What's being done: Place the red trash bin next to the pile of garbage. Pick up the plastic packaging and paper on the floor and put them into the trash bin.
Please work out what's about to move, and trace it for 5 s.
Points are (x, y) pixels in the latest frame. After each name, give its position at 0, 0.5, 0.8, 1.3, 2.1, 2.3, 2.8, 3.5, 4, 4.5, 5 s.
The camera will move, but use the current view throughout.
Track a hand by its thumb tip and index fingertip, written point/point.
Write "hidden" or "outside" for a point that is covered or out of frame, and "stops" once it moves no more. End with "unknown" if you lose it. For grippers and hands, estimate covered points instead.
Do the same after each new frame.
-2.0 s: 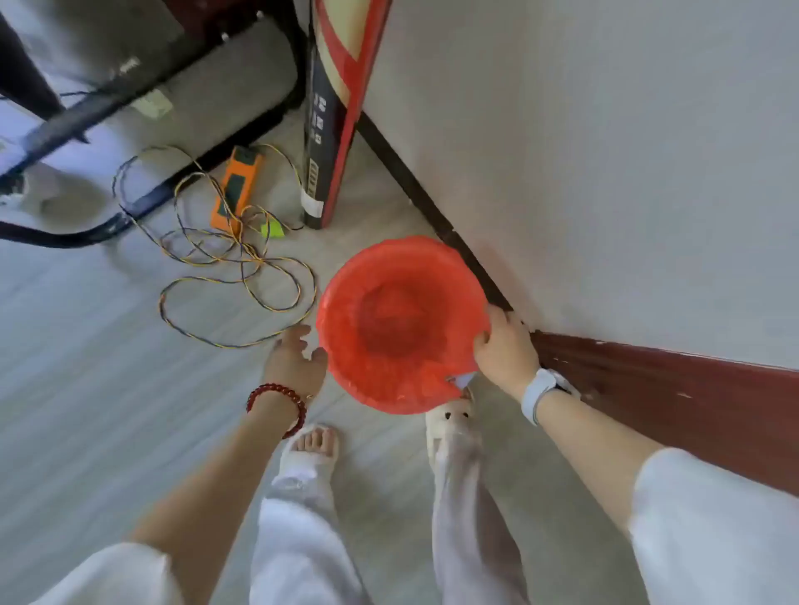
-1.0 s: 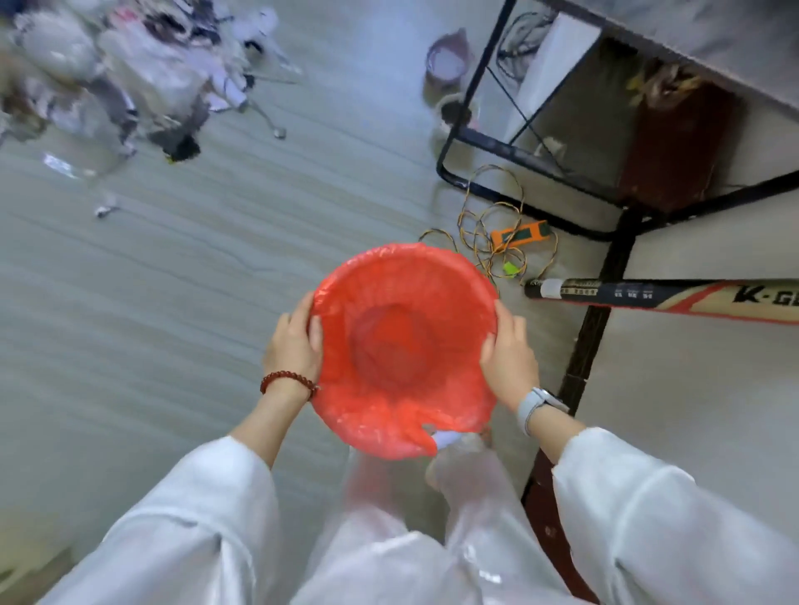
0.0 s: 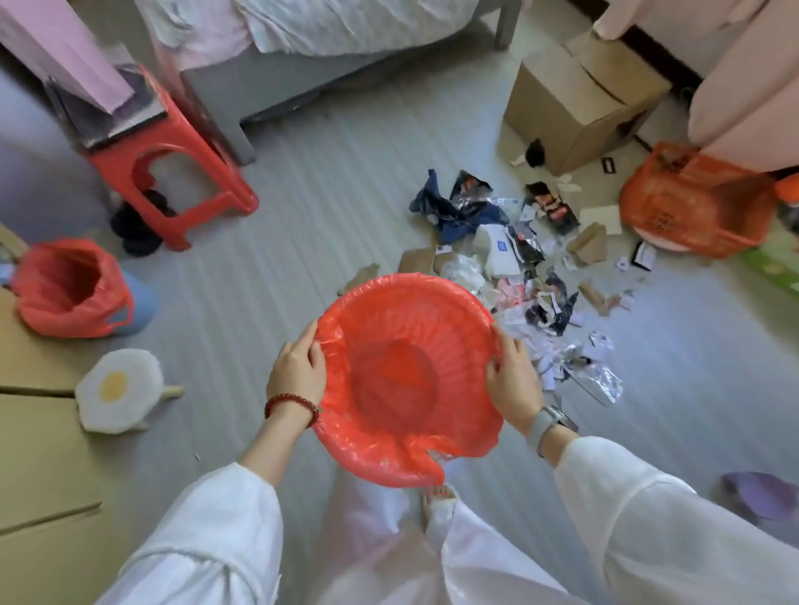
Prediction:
red trash bin with liner: (407, 378) (359, 245) (374, 212) (372, 227) (369, 212) stops
small white paper scrap: hidden hidden hidden (376, 286) (376, 286) (376, 286) (387, 297) (407, 310) (407, 303) (413, 207) (355, 200)
clear plastic wrapper with crumpled paper: hidden hidden hidden hidden (424, 283) (424, 283) (439, 324) (438, 338) (445, 350) (457, 230) (403, 184)
left hand: (313, 340)/(314, 316) (274, 153)/(276, 136) (316, 121)/(318, 105) (339, 166)/(340, 151) (356, 190)/(365, 192) (360, 231)/(368, 232) (377, 301)/(394, 291) (397, 302)/(410, 303) (394, 294)/(408, 295) (410, 207)/(420, 201) (357, 181)/(363, 165)
right hand: (492, 354)/(492, 319) (394, 183)/(402, 162) (407, 151)/(417, 136) (396, 192)/(405, 180) (389, 226)/(392, 229) (395, 268)/(397, 270) (414, 322)/(428, 313) (428, 341)/(441, 332) (422, 344)/(437, 337) (432, 249)/(438, 226) (391, 183)/(394, 180)

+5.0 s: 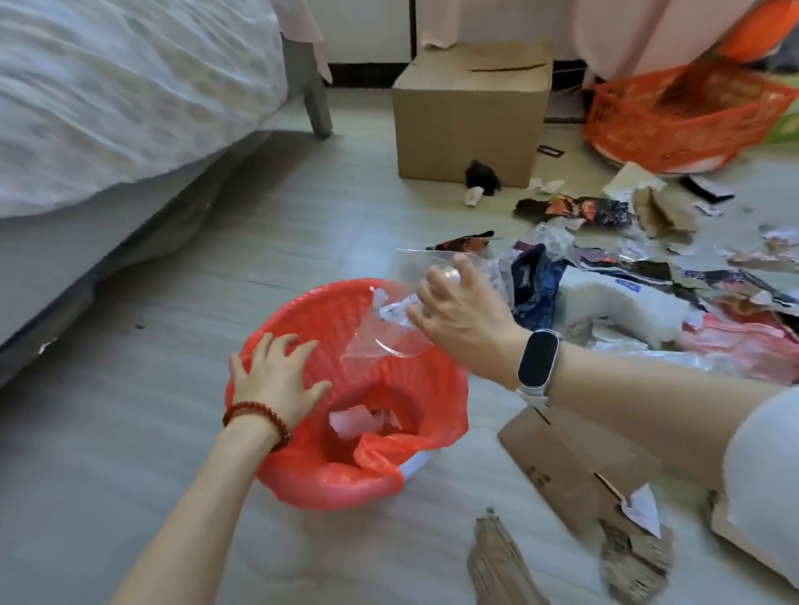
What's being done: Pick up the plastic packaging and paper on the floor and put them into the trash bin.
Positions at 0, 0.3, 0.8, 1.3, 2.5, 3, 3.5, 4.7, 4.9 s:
red trash bin with liner: (352, 393) (351, 392) (449, 349) (345, 393) stops
clear plastic wrapper with crumpled paper: (406, 312) (340, 403) (438, 375) (438, 375) hidden hidden hidden hidden hidden
triangular white paper label: (642, 509) (642, 509) (642, 509) (642, 509) (699, 588) (727, 563) hidden hidden hidden
white oblong tag: (768, 514) (768, 514) (768, 514) (768, 514) (768, 514) (768, 514) (751, 496) outside outside
left hand: (329, 375)/(313, 332) (276, 378)/(248, 337) (379, 329)/(356, 296) (676, 467)/(685, 454) (677, 559)/(681, 531) (701, 523)/(740, 522) (768, 526)/(747, 491) outside outside
right hand: (438, 308)/(427, 301) (368, 424)/(340, 378) (519, 325)/(514, 291) (750, 410)/(725, 389) (751, 503)/outside outside outside outside outside

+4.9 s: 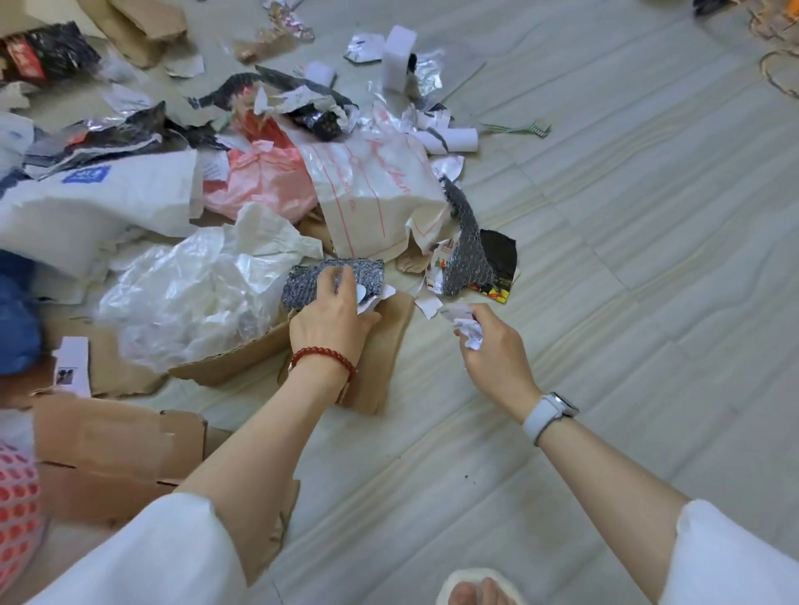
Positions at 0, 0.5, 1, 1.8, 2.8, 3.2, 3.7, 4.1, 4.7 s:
white oblong tag: (361, 294) (356, 261) outside hidden hidden hidden hidden hidden hidden
crumpled white paper: (466, 327) (466, 305) outside hidden hidden hidden hidden hidden hidden
gray bubble wrap piece: (332, 282) (371, 261) outside hidden hidden hidden hidden hidden hidden
black snack wrapper with gray bubble wrap: (478, 256) (478, 256) (478, 256) hidden (478, 245) (444, 267) (359, 275) (343, 298) (373, 293)
white printed wrapper scraps: hidden hidden hidden hidden (438, 278) (438, 278) (438, 278) (432, 286) (484, 258)
left hand: (374, 308)/(347, 272) (353, 258)/(353, 259) outside outside (403, 270)/(400, 256) (452, 269)/(443, 244) (335, 271)/(343, 248) (355, 291)/(346, 297) (375, 289)/(382, 283)
right hand: (464, 336)/(459, 320) (456, 312)/(450, 298) outside outside (486, 255)/(483, 250) (441, 256)/(441, 250) (425, 272)/(440, 232) (423, 314)/(425, 279) (471, 246)/(470, 248)

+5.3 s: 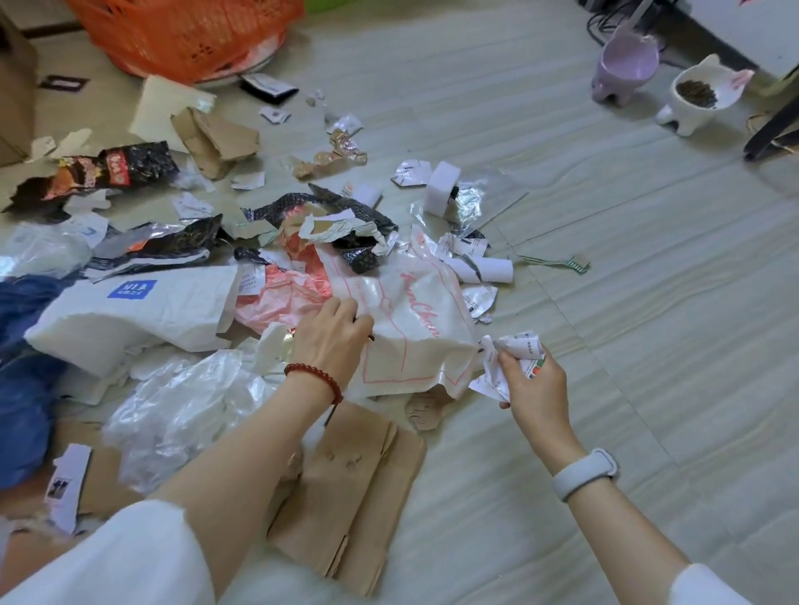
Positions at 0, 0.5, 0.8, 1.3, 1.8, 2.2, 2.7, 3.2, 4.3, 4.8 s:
black snack wrapper with gray bubble wrap: (328, 344) (232, 173) outside outside stops
white printed wrapper scraps: (509, 362) (483, 169) outside hidden hidden hidden hidden hidden hidden hidden
white plastic bag with red print: (409, 318) (338, 226) outside outside outside outside outside outside outside outside
crumpled translucent plastic bag: (187, 412) (187, 412) (187, 412) (187, 412) (187, 412) (187, 412) (187, 412) (187, 412) (187, 412) (111, 434)
left hand: (325, 348)/(344, 344) (223, 137)/(232, 146) unknown
right hand: (500, 347)/(498, 341) (455, 163)/(450, 140) outside outside outside outside outside outside (203, 459)/(172, 378) (140, 406)/(94, 401)

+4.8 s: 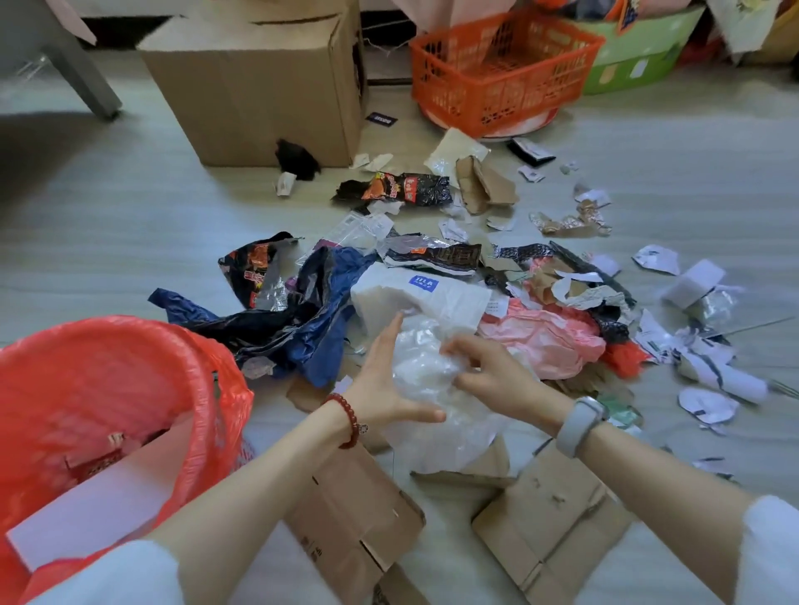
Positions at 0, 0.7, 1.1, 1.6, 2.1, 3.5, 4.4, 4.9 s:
red trash bin with liner: (112, 449) (112, 449) (112, 449) (151, 483) (215, 440) (190, 428) stops
crumpled translucent plastic bag: (437, 387) (421, 346) (367, 296) (34, 447) (146, 460) (155, 448) stops
white label with black code: (332, 403) (332, 403) (332, 403) hidden hidden (347, 384) hidden hidden
white tissue and paper scrap: hidden (464, 427) (464, 427) hidden hidden (477, 391) (568, 381) (707, 461)
left hand: (450, 413)/(405, 305) (408, 343)/(398, 293) (305, 358)/(306, 251) outside outside (372, 400)/(367, 381) (420, 370)/(426, 353) (603, 425)/(591, 397)
right hand: (452, 375)/(435, 359) (450, 291)/(393, 323) (380, 279)/(373, 244) (65, 463)/(23, 448) (149, 499)/(125, 463) (505, 439)/(509, 427) (586, 391)/(561, 354) (687, 425)/(713, 428)

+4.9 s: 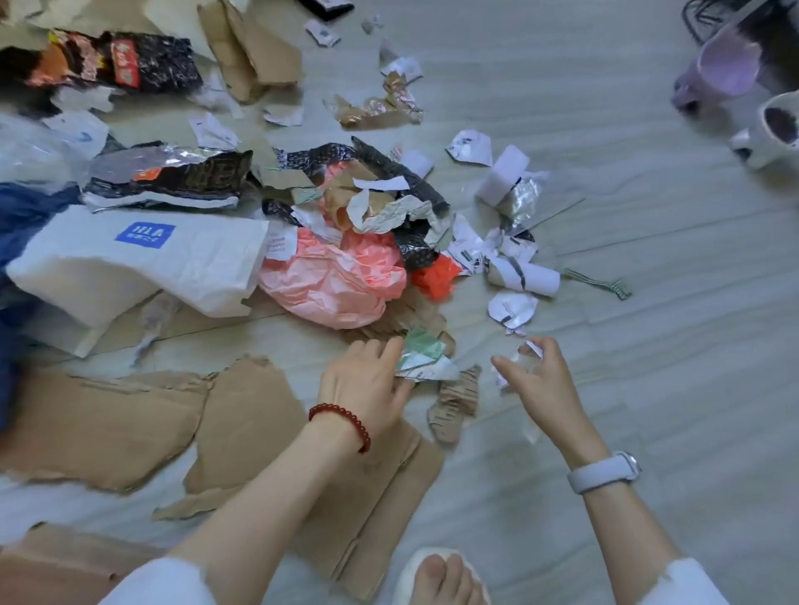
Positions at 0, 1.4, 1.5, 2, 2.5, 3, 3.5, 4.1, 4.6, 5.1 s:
green and white wrapper piece: (424, 357) (425, 346) (422, 349) (414, 353) (398, 363) (304, 216) outside outside stops
rounded white wrapper piece: (512, 309) (502, 313) (499, 315) (469, 333) (463, 333) (411, 161) hidden outside outside hidden
left hand: (407, 374)/(397, 341) (429, 346)/(421, 321) (428, 345)/(420, 323) (414, 356)/(419, 336) (387, 374)/(399, 345) (278, 250)/(283, 184) unknown
right hand: (486, 352)/(510, 346) (514, 333)/(518, 313) (512, 342)/(511, 316) (486, 347)/(505, 335) (488, 370)/(486, 353) (441, 219)/(439, 202) unknown

